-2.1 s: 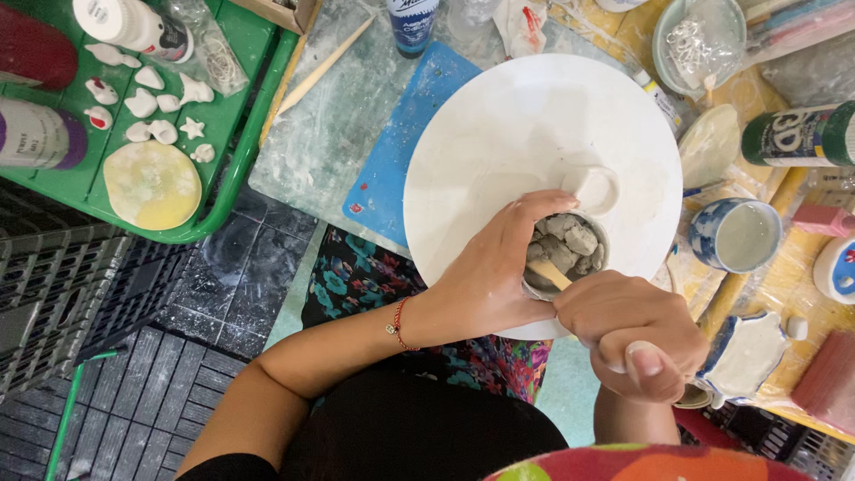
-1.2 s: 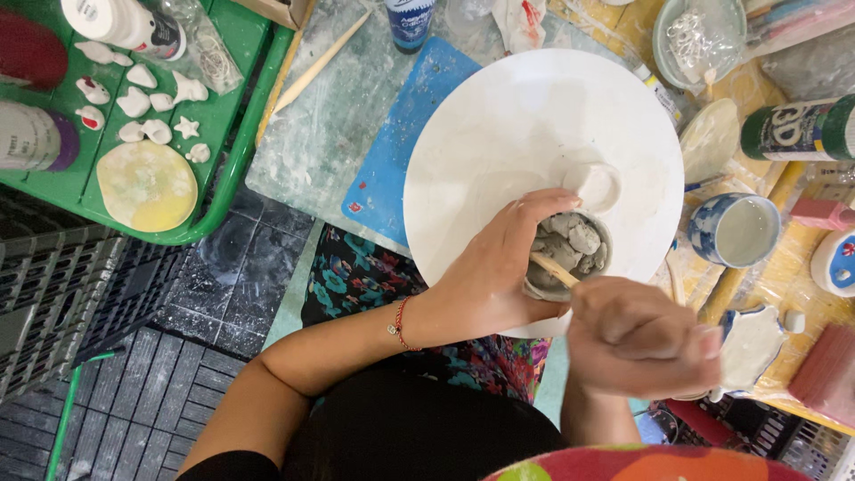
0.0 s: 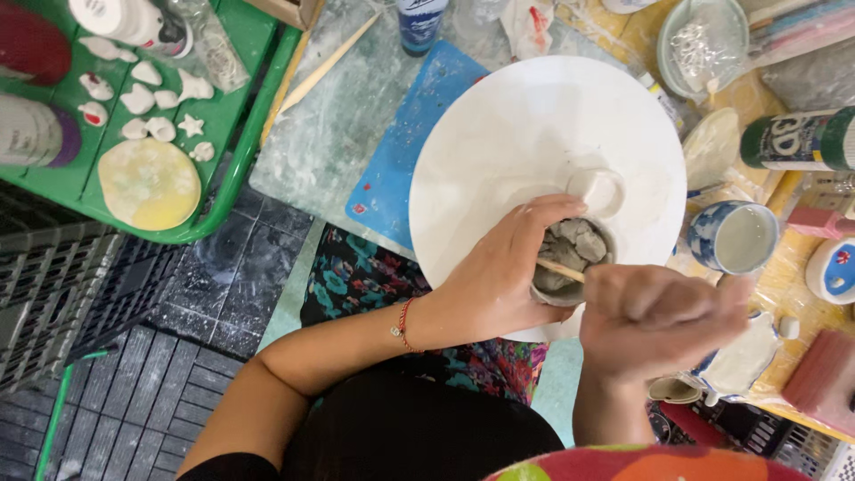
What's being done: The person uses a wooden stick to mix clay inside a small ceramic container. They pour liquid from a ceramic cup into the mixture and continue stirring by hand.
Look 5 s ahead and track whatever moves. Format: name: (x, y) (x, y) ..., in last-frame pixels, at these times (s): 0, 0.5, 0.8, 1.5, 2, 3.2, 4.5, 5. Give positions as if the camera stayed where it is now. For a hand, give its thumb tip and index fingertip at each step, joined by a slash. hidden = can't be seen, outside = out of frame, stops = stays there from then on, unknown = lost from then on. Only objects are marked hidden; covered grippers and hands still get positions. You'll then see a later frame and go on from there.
wooden stirring stick: (569, 273) (587, 299) (586, 299) (580, 283) (578, 282) (573, 274) (610, 285) (574, 272)
right hand: (773, 306)/(678, 336) (789, 388)/(679, 383) (668, 363)/(653, 392) (739, 336)/(661, 357) (717, 328)/(658, 344) (723, 299)/(673, 330) (779, 392)/(678, 380) (634, 334)/(611, 346)

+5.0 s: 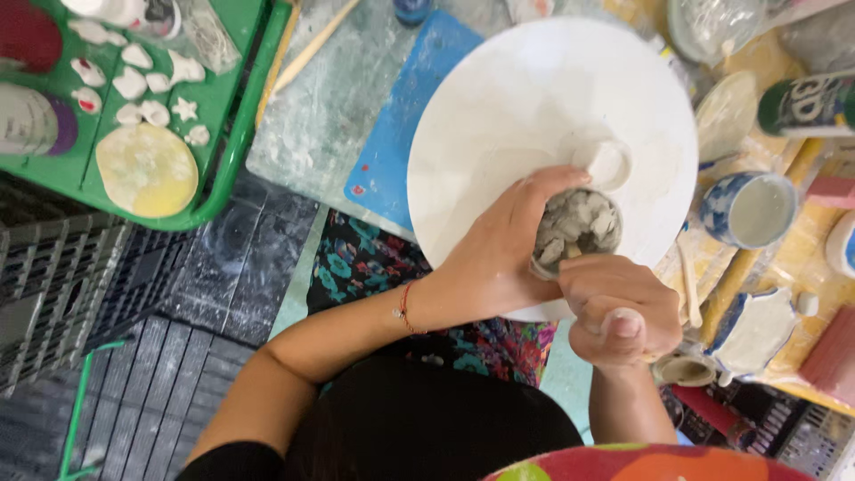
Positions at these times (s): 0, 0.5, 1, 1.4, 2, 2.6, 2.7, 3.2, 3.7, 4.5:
wooden stirring stick: (573, 253) (623, 280) (626, 282) (682, 266) (613, 264) (613, 271) (606, 261) (634, 285) (597, 258) (584, 255)
right hand: (634, 315)/(614, 328) (779, 425)/(733, 400) (842, 436)/(728, 391) (849, 432)/(760, 386) (794, 381)/(694, 367) (766, 341)/(710, 362) (753, 330)/(690, 351) outside/(749, 391) (797, 388)/(676, 365) (684, 295)/(643, 317)

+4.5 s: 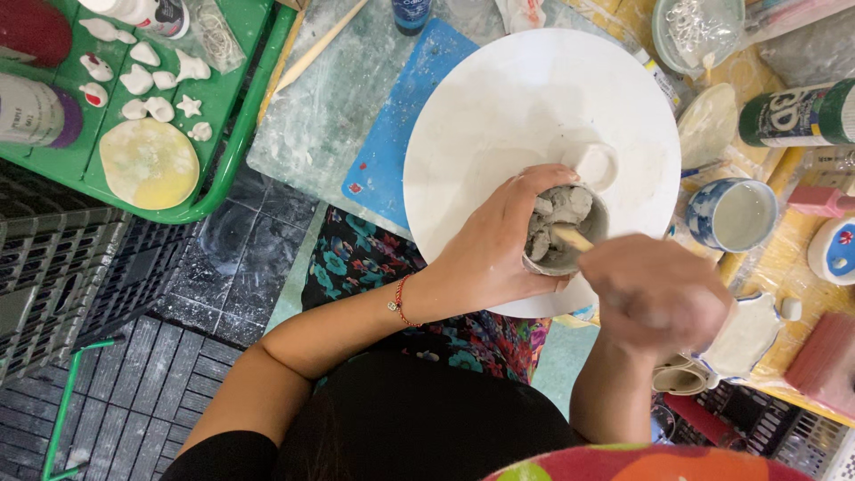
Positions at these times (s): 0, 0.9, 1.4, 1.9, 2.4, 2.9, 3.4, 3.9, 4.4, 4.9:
wooden stirring stick: (576, 239) (558, 235) (553, 236) (550, 241) (536, 237) (568, 237) (568, 241) (552, 224) (627, 266) (603, 221)
left hand: (569, 281)/(569, 176) (571, 270)/(560, 167) (579, 277)/(562, 169) (576, 275)/(561, 173) (571, 259)/(559, 169) (576, 280)/(565, 176) (577, 280)/(564, 173) (569, 274)/(557, 170) (570, 281)/(557, 173) (568, 273)/(558, 175)
right hand: (668, 271)/(631, 298) (522, 288)/(581, 337) (667, 343)/(609, 335) (635, 341)/(591, 337) (578, 324)/(558, 329) (751, 318)/(653, 316) (554, 290)/(593, 338) (623, 273)/(595, 302) (795, 422)/(750, 372) (799, 297)/(703, 294)

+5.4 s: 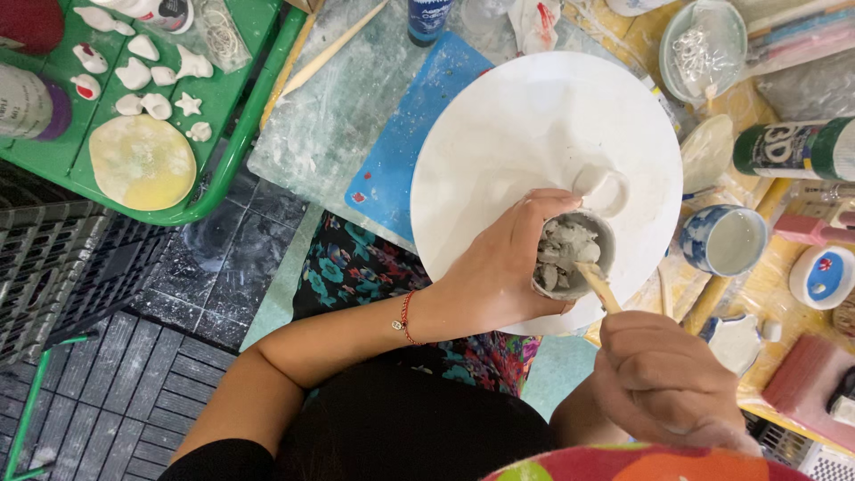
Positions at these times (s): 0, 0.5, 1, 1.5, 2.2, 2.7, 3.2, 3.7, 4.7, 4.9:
wooden stirring stick: (601, 290) (576, 288) (611, 284) (600, 275) (603, 271) (610, 277) (587, 270) (585, 268) (573, 270) (586, 271)
right hand: (600, 367)/(660, 398) (637, 403)/(615, 391) (844, 422)/(734, 385) (780, 349)/(692, 361) (753, 310)/(694, 330) (832, 401)/(711, 352) (686, 405)/(639, 371) (719, 387)/(663, 359) (664, 376)/(631, 353) (772, 389)/(686, 357)

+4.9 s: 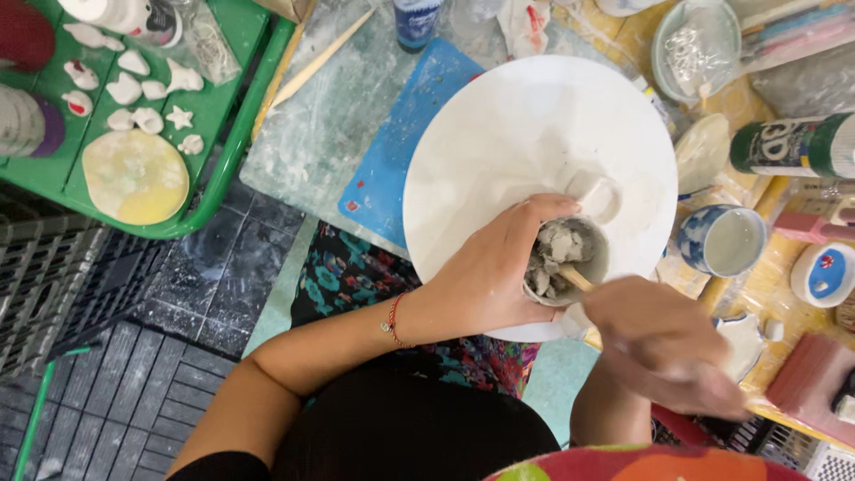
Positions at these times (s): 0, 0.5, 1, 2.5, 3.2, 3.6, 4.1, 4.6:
wooden stirring stick: (576, 278) (587, 284) (581, 280) (592, 271) (576, 268) (578, 262) (582, 260) (565, 272)
left hand: (567, 311)/(571, 205) (549, 318)/(570, 212) (546, 314)/(569, 212) (556, 314)/(572, 211) stops
right hand: (757, 396)/(676, 363) (711, 425)/(669, 387) (687, 407)/(663, 375) (803, 383)/(695, 354) (709, 375)/(658, 363) (730, 338)/(673, 339) (774, 293)/(695, 309) (685, 374)/(629, 363)

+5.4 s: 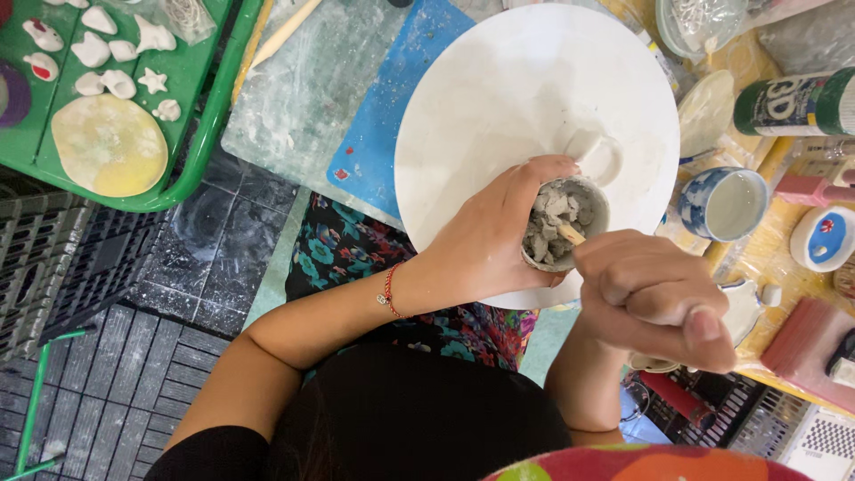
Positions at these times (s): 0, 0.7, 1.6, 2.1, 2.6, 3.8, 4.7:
wooden stirring stick: (572, 235) (581, 239) (580, 250) (629, 263) (583, 244) (576, 252) (565, 238)
small ceramic container of gray clay: (564, 223) (564, 226) (563, 223) (566, 225) (561, 221) (552, 234) (549, 234)
left hand: (564, 276)/(569, 165) (568, 278)/(571, 167) (553, 280)/(568, 168) (549, 282)/(572, 170) (564, 288)/(567, 164) (545, 292)/(581, 182) (545, 299)/(574, 194)
right hand: (708, 310)/(666, 311) (774, 315)/(672, 295) (705, 398)/(665, 366) (762, 394)/(707, 369) (731, 375)/(673, 346) (753, 367)/(687, 343) (671, 308)/(652, 306)

